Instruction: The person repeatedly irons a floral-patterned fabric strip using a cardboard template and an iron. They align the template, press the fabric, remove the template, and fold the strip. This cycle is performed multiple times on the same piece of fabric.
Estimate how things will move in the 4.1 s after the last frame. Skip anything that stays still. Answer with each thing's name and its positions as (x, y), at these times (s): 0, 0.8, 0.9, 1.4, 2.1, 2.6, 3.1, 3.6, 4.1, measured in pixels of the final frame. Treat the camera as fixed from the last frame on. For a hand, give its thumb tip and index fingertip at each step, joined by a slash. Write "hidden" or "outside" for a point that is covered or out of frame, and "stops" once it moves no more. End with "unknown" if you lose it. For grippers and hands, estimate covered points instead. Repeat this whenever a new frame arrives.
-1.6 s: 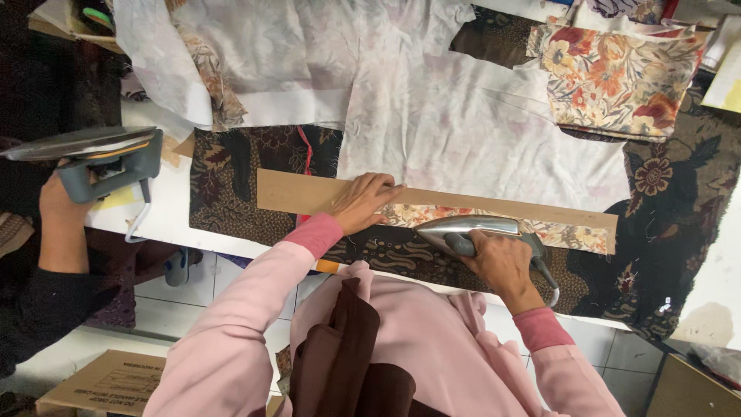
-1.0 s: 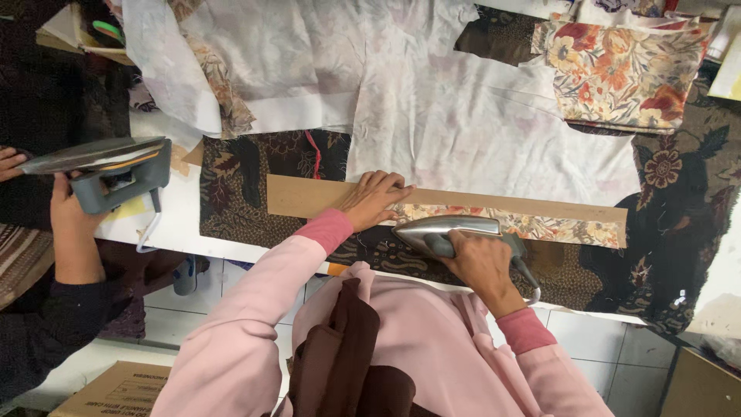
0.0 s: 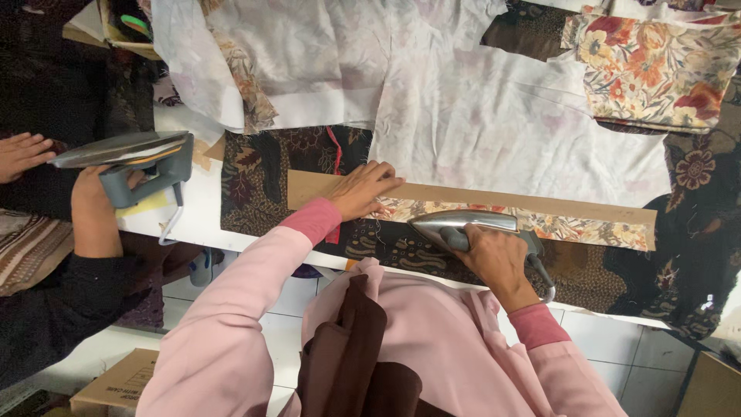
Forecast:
steel and dark gray iron: (472, 229) (436, 226) (433, 223) (413, 219) (509, 237) (729, 228) stops
long brown cardboard strip: (469, 198) (469, 198) (469, 198) (469, 198) (469, 198) (482, 202) (498, 189) (499, 190) (441, 107)
floral fabric piece with white back: (512, 133) (512, 133) (512, 133) (512, 133) (512, 133) (512, 133) (512, 133) (517, 144) (519, 175)
left hand: (381, 211)/(402, 181) (380, 205)/(403, 181) (380, 203)/(403, 181) (391, 188)/(402, 189) (394, 191)/(396, 179) (403, 195)/(397, 187) (412, 194)/(407, 188) (415, 198)/(412, 193) (332, 139)/(324, 135)
right hand: (451, 245)/(469, 239) (419, 246)/(434, 237) (415, 245)/(430, 235) (395, 238)/(407, 227) (525, 245)/(538, 233) (713, 244)/(732, 247) (630, 238)/(618, 244) (635, 190)/(630, 206) (633, 245)/(626, 250)

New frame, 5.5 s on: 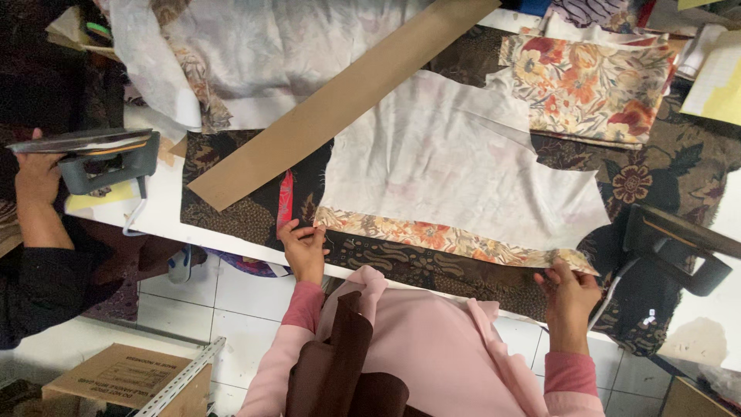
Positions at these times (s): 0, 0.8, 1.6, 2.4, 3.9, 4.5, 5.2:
floral fabric piece with white back: (452, 180) (388, 171) (383, 173) (380, 164) (481, 213) (481, 193) (566, 152)
left hand: (322, 229)/(298, 222) (331, 220)/(322, 204) (330, 248)/(334, 234) (331, 237)/(335, 234) (432, 261)/(432, 255) (448, 161)/(441, 134) (523, 122)/(517, 108)
right hand: (559, 260)/(564, 258) (403, 239)/(401, 224) (423, 256)/(421, 245) (406, 256)/(414, 240) (554, 290)/(554, 285) (542, 190)/(577, 180) (650, 153)/(665, 137)

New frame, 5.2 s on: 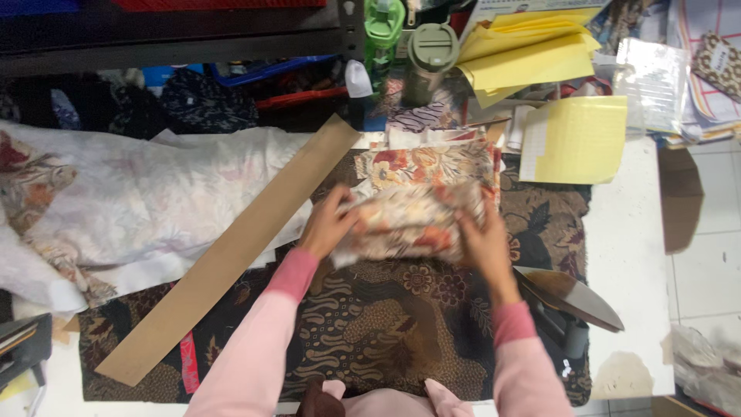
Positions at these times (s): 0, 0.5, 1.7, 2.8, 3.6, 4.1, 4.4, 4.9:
long brown cardboard strip: (234, 249) (234, 249) (234, 249) (234, 249) (324, 269) (330, 310) (330, 309) (351, 309)
floral fabric piece with white back: (405, 224) (423, 182) stops
floral fabric piece with white back: (174, 203) (174, 203) (162, 239) (345, 288) (355, 257) stops
left hand: (356, 212)/(347, 202) (295, 256)/(290, 241) (146, 277)/(149, 254) (255, 374)/(247, 355) (204, 318)/(207, 307) (247, 340)/(239, 334) (251, 339)/(241, 336) (276, 363)/(267, 343)
right hand: (457, 213)/(468, 195) (364, 229)/(360, 215) (289, 261)/(272, 248) (458, 347)/(448, 328) (429, 279)/(452, 270) (478, 327)/(490, 319) (479, 323)/(491, 316) (475, 332)/(472, 317)

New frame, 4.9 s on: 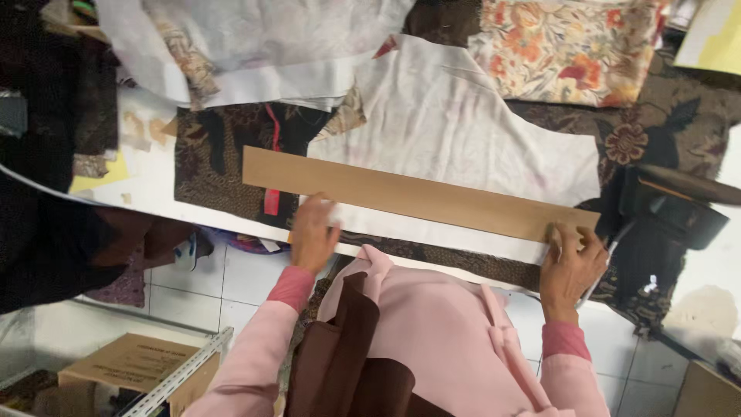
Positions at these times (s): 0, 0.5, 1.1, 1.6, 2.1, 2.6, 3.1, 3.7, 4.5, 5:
long brown cardboard strip: (417, 198) (408, 199) (415, 200) (403, 199) stops
left hand: (338, 224)/(333, 202) (364, 249)/(361, 206) (364, 241)/(365, 207) (347, 228)/(364, 207) (354, 221)/(366, 207) (355, 217)/(363, 207) (364, 210)/(362, 204) (359, 198)/(365, 187) (451, 228)/(461, 187) (450, 206)/(474, 189)
right hand: (554, 246)/(559, 228) (524, 253)/(516, 222) (528, 254)/(519, 226) (574, 248)/(571, 221) (507, 273)/(541, 234) (530, 251)/(538, 235) (539, 237)/(547, 234) stops

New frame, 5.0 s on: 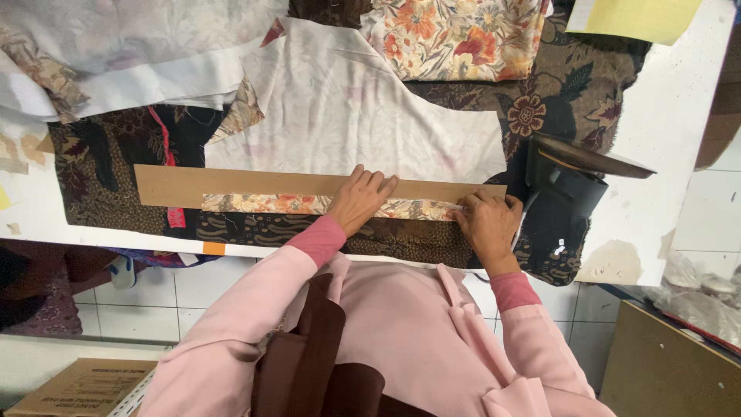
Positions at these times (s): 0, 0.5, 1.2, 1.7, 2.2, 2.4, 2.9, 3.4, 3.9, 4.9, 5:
steel and dark gray iron: (577, 171) (577, 171) (568, 161) (465, 226) (432, 223) (432, 224) (436, 227) (402, 229) (363, 221) (326, 221) (313, 224)
left hand: (371, 194)/(392, 173) (388, 200)/(416, 205) (385, 199)/(413, 202) (384, 204)/(411, 204) (378, 197)/(405, 184) (342, 214)/(342, 171) (313, 211)/(321, 178) (310, 209)/(318, 177) (307, 203)/(313, 176) (260, 209)/(268, 177) (261, 209)/(267, 176)
right hand: (453, 213)/(464, 206) (464, 204)/(473, 200) (547, 186)/(562, 175) (449, 244)/(462, 229) (419, 243)/(431, 231) (420, 242)/(434, 233) (421, 241)/(436, 232) (394, 254)/(407, 232) (350, 242)/(364, 229) (318, 247)/(330, 228) (304, 246)/(317, 233)

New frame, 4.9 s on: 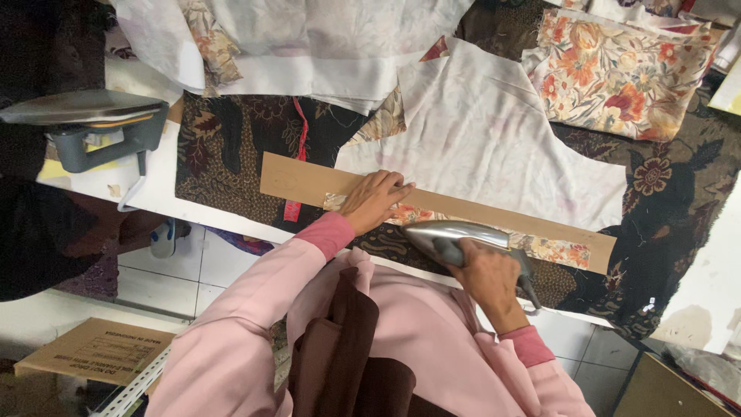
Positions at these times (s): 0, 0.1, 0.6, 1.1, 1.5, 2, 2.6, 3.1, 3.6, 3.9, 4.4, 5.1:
steel and dark gray iron: (461, 241) (447, 240) (444, 236) (442, 237) (439, 231) (397, 228) (406, 220) (372, 217) (393, 223) (502, 254) (653, 285) (727, 255)
left hand: (393, 213)/(413, 186) (394, 214)/(413, 186) (353, 229)/(370, 176) (339, 199)/(367, 177) (338, 193)/(367, 177) (338, 195)/(364, 177) (333, 186)/(364, 178) (337, 184)/(364, 179) (337, 188)/(358, 175) (346, 201)/(363, 175) (360, 201)/(370, 173) (407, 201)/(400, 196)
right hand: (447, 264)/(462, 247) (432, 259)/(447, 250) (425, 253)/(441, 241) (425, 251)/(441, 242) (422, 237)/(448, 239) (381, 246)/(394, 232) (387, 234)/(404, 224) (353, 234)/(365, 226) (376, 236)/(387, 228) (480, 264)/(500, 260) (658, 275)/(677, 274) (516, 277)/(547, 245)

